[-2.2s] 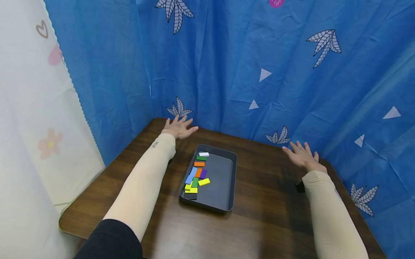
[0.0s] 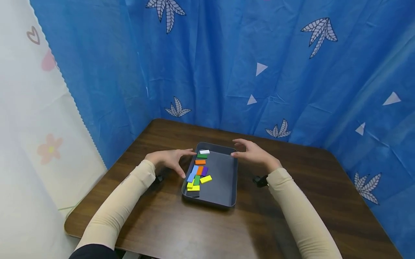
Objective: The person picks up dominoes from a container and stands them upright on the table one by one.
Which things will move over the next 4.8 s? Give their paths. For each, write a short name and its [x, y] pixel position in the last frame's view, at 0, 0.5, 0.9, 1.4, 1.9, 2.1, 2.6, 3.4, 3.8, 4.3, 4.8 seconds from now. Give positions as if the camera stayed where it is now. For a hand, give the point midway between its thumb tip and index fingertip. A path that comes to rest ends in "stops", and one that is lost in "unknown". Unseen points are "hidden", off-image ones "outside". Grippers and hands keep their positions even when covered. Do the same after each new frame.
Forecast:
yellow domino: [206, 179] [206, 179] [206, 179] [206, 179] [206, 179] [206, 179] [207, 179] [211, 170] [214, 165] [222, 163] [236, 160]
left hand: [191, 166] [193, 171] stops
right hand: [232, 149] [221, 159] [216, 165] [211, 171] [210, 178] [210, 179] [210, 180] [214, 171] [218, 165] [227, 163] [240, 163]

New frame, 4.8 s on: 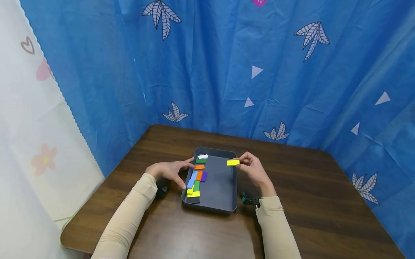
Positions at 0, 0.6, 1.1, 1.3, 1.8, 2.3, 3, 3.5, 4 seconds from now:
yellow domino: [233, 163] [244, 161] [252, 163] [252, 166] [251, 170] stops
right hand: [238, 165] [248, 160] [254, 161] [256, 163] [253, 167] [252, 169] [251, 170] [251, 172] [250, 160]

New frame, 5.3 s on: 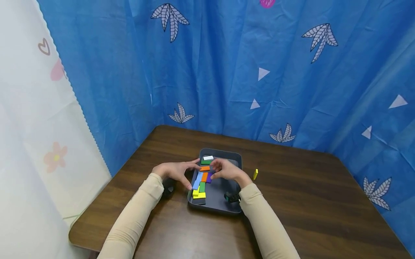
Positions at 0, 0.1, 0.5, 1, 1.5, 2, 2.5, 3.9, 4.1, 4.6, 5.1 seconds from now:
purple domino: [209, 178] [209, 178] [209, 178] [210, 177] [211, 174] [212, 171] [215, 168] [234, 164] [238, 163] [249, 160] [257, 158]
right hand: [210, 173] [209, 174] [208, 178] [208, 180] [210, 177] [211, 173] [215, 170] [232, 164] [236, 163] [245, 160] [254, 158]

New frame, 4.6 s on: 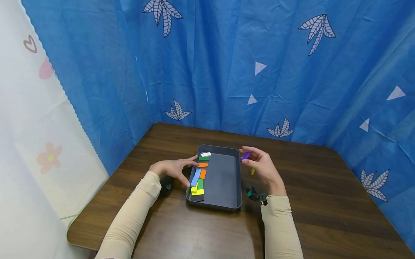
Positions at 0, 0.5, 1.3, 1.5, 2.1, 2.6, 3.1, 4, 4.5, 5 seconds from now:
purple domino: [246, 156] [255, 154] [265, 157] [265, 159] [264, 163] [261, 167] [259, 168] stops
right hand: [242, 156] [252, 154] [264, 156] [265, 158] [264, 162] [262, 167] [259, 168] [258, 170] [260, 168] [261, 156]

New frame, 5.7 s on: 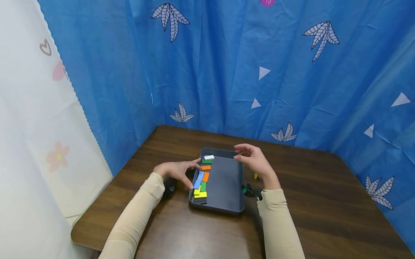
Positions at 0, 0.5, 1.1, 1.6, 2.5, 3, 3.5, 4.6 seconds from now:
orange domino: [206, 168] [206, 168] [206, 168] [206, 168] [206, 169] [208, 168] [210, 164] [227, 158]
right hand: [234, 153] [213, 159] [208, 167] [208, 170] [208, 171] [210, 169] [213, 164] [230, 156]

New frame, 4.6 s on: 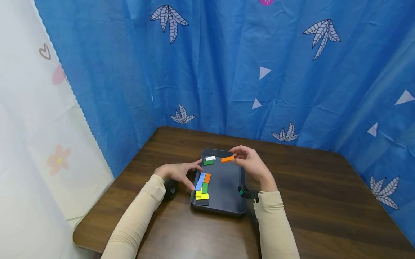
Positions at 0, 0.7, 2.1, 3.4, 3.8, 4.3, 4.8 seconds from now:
orange domino: [228, 159] [248, 159] [271, 165] [266, 173] stops
right hand: [231, 157] [253, 156] [274, 160] [269, 170] stops

